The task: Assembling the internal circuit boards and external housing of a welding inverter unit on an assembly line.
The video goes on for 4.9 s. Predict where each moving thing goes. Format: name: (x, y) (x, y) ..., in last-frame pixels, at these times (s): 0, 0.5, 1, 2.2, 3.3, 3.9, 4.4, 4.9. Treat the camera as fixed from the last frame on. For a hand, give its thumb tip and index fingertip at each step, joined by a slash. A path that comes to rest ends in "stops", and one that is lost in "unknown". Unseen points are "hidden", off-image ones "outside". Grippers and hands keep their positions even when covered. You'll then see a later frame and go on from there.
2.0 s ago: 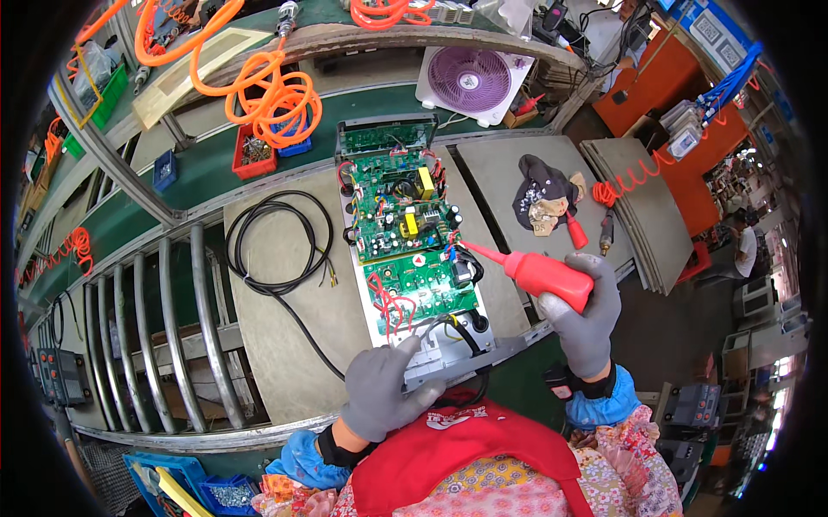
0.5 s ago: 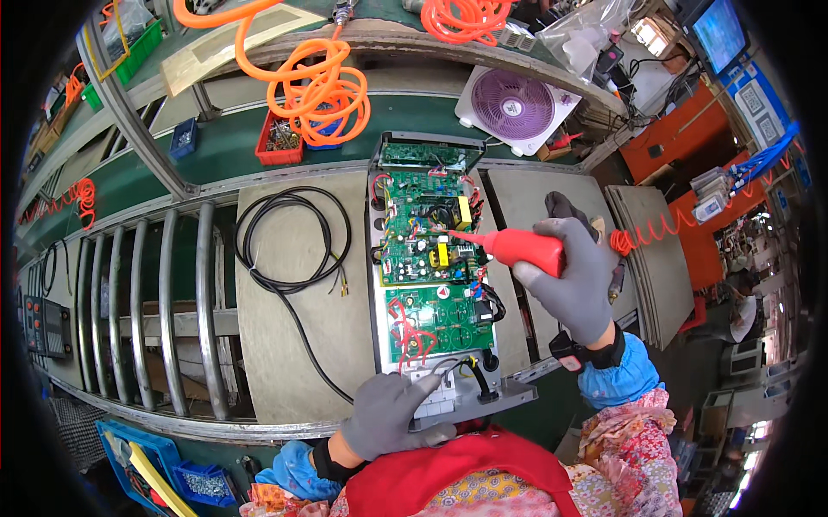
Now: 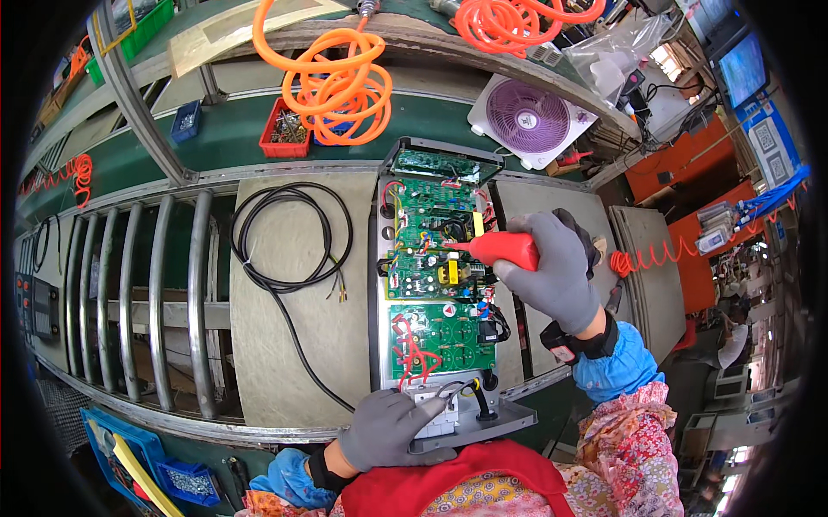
red glue bottle: (502, 249) (491, 265) (495, 266) (474, 274) (492, 273) (480, 275) (472, 276) (512, 280)
right hand: (504, 263)/(514, 227) (495, 280)/(502, 247) (499, 280)/(505, 249) (482, 290)/(487, 262) (491, 291)/(507, 258) (479, 292)/(493, 261) (472, 294)/(484, 262) (512, 299)/(534, 268)

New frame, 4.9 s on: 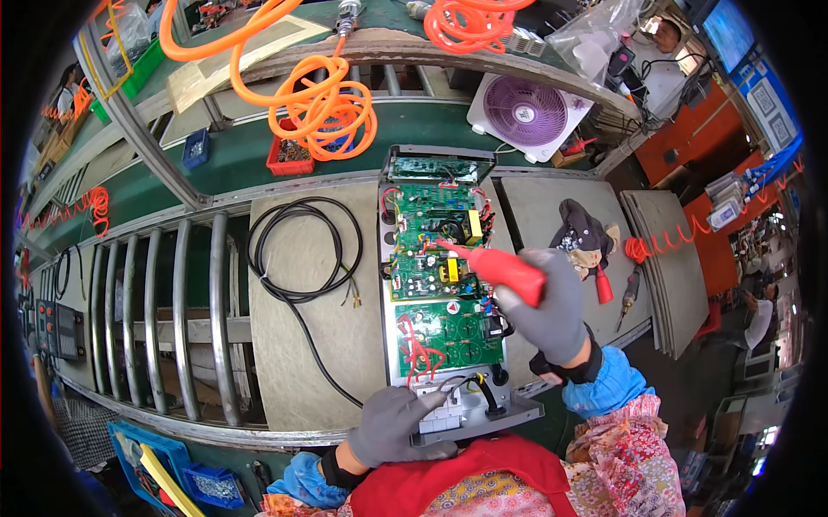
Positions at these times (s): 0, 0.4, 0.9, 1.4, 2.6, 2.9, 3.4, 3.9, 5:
red glue bottle: (505, 271) (612, 301) (596, 288) stops
open welding inverter unit with circuit boards: (442, 284) (421, 281) (391, 291) (415, 287) (432, 289) stops
red-and-black handled cutting pliers: hidden (577, 321) (577, 321) (572, 315) (495, 204) (488, 202) (485, 202) (480, 199) (495, 205)
left hand: (453, 448)/(444, 394) (428, 443)/(405, 388) (383, 430)/(361, 398) (393, 413)/(377, 391) (414, 172)/(414, 181) (421, 177)/(422, 184) (423, 175)/(422, 182) (449, 178)/(442, 185) (461, 187)/(454, 191)
right hand: (509, 290)/(528, 258) (623, 309)/(615, 310) (569, 308)/(581, 306) (579, 328)/(565, 323) (506, 226)/(507, 205) (500, 221)/(498, 197) (496, 224)/(496, 200) (487, 219)/(490, 194) (508, 222)/(504, 210)

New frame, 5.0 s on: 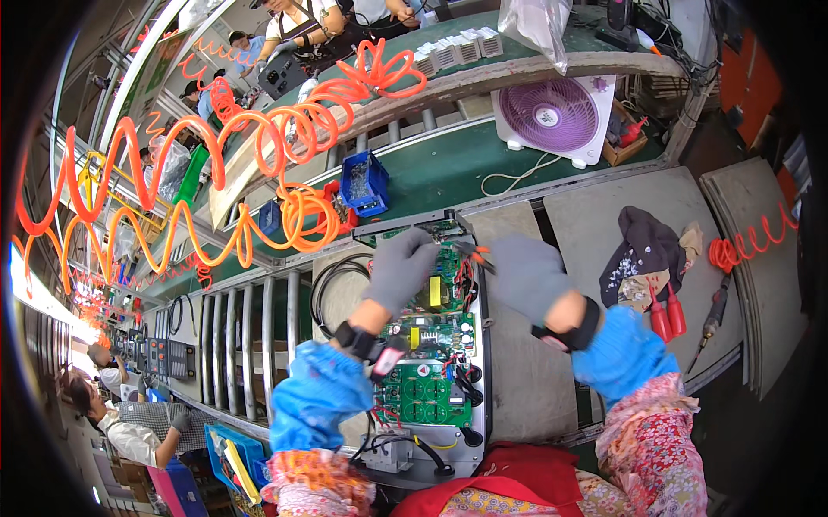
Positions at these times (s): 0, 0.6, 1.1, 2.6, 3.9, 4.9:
red glue bottle: (660, 322) (660, 322) (660, 322) (676, 341) (430, 456) (426, 458)
open welding inverter unit with circuit boards: (430, 344) (430, 344) (429, 345) (412, 343) (407, 358) (407, 349)
red-and-black handled cutting pliers: (480, 256) (625, 370) (623, 382) stops
left hand: (428, 248)/(428, 251) (303, 354)/(290, 331) (370, 220)/(381, 199) (301, 397)/(295, 386) (316, 387)/(307, 372) (312, 386)/(305, 372)
right hand: (502, 272)/(502, 255) (619, 392)/(643, 366) (418, 484)/(407, 469) (679, 351)/(673, 340) (433, 464)/(451, 464) (428, 467)/(445, 466)

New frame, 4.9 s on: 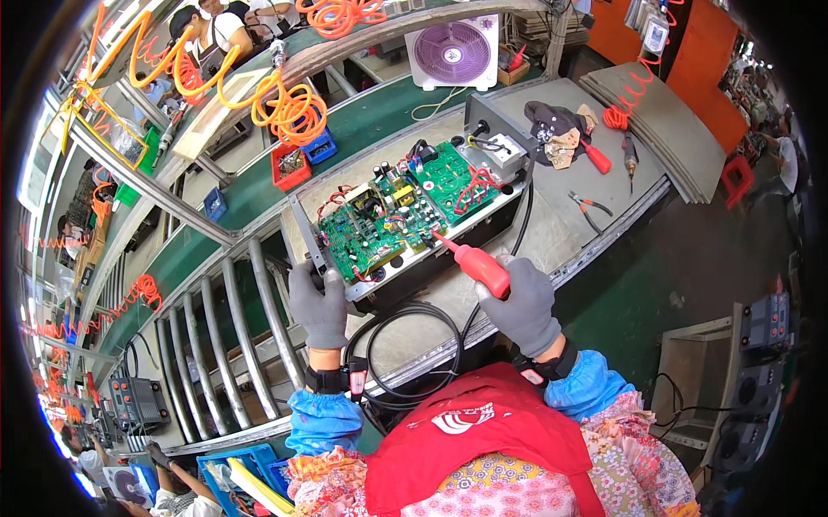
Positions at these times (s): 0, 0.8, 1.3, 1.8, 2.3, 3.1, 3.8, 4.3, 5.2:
red glue bottle: (480, 268) (490, 261) (493, 258) (492, 261) (488, 264) (454, 290) (428, 285) (418, 291) (415, 295)
right hand: (485, 286)/(502, 261) (482, 289)/(501, 262) (479, 290)/(497, 262) (479, 291)/(497, 264) (477, 289)/(496, 267) (464, 307)/(482, 276) (446, 297)/(460, 269) (438, 302)/(451, 275) (437, 305)/(446, 278)

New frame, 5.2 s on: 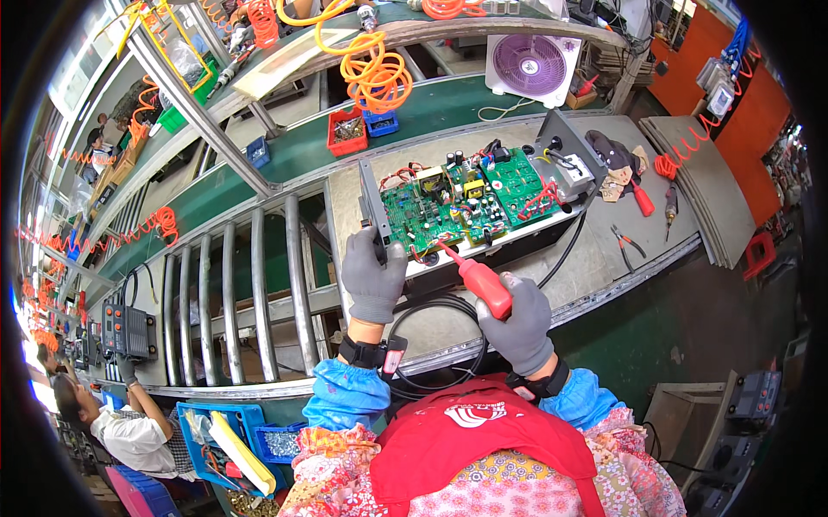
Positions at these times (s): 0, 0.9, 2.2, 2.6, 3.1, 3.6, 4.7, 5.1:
red glue bottle: (484, 286) (477, 291) (457, 291) (462, 290) (515, 234) (489, 223) (460, 224) (472, 224)
open welding inverter unit with circuit boards: (475, 203) (475, 204) (474, 203) (474, 201) (472, 200) (460, 200) (447, 199) (451, 197)
left hand: (394, 245)/(378, 232) (396, 246)/(379, 233) (396, 245)/(380, 233) (398, 247)/(378, 232) (399, 246)/(381, 232) (412, 251)/(390, 236) stops
right hand: (485, 301)/(503, 276) (481, 307)/(497, 281) (464, 305)/(476, 279) (467, 306)/(480, 279) (520, 249)/(537, 214) (494, 233)/(500, 209) (473, 235)/(466, 220) (486, 237)/(482, 215)

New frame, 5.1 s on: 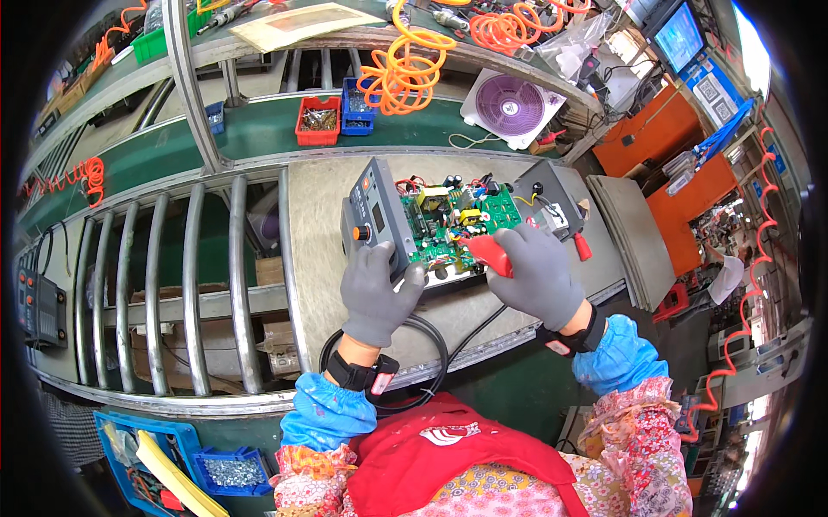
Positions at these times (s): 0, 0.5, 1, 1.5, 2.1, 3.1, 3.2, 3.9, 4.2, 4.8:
red glue bottle: (488, 253) (504, 261) (505, 261) (515, 259) (592, 206) (562, 128) (561, 124) (446, 243) (427, 246) (474, 252)
open welding inverter unit with circuit boards: (466, 222) (473, 225) (463, 228) (463, 227) (493, 217) (477, 185) (474, 185) (440, 186) stops
left hand: (413, 266)/(391, 246) (395, 268)/(374, 250) (376, 268)/(352, 254) (374, 269)/(357, 252) (367, 298)/(328, 268) (341, 200)/(331, 185) (338, 189)/(326, 177) (345, 149)/(333, 141) (345, 149)/(332, 138) (344, 152)/(327, 135)
right hand: (499, 267)/(502, 247) (503, 275)/(519, 248) (503, 275)/(519, 250) (520, 273)/(527, 248) (607, 212)/(591, 207) (575, 141)/(569, 140) (572, 136)/(567, 135) (447, 257)/(456, 225) (429, 261)/(435, 228) (475, 270)/(486, 237)

